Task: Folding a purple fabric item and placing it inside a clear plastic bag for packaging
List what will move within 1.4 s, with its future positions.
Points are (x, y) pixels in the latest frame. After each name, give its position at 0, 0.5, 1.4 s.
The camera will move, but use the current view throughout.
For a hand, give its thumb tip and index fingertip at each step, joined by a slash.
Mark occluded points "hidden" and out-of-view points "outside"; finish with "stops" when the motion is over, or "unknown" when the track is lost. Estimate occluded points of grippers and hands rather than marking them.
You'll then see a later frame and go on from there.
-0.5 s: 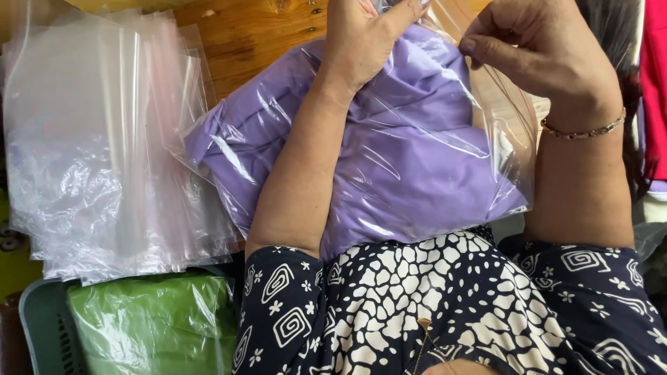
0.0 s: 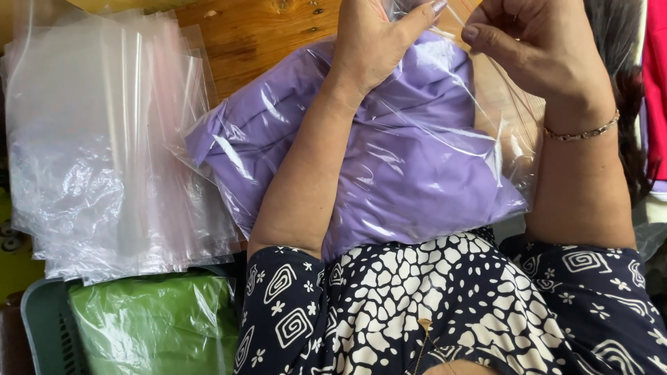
right hand: (463, 31)/(465, 38) (455, 29)/(457, 29) (472, 53)/(472, 60)

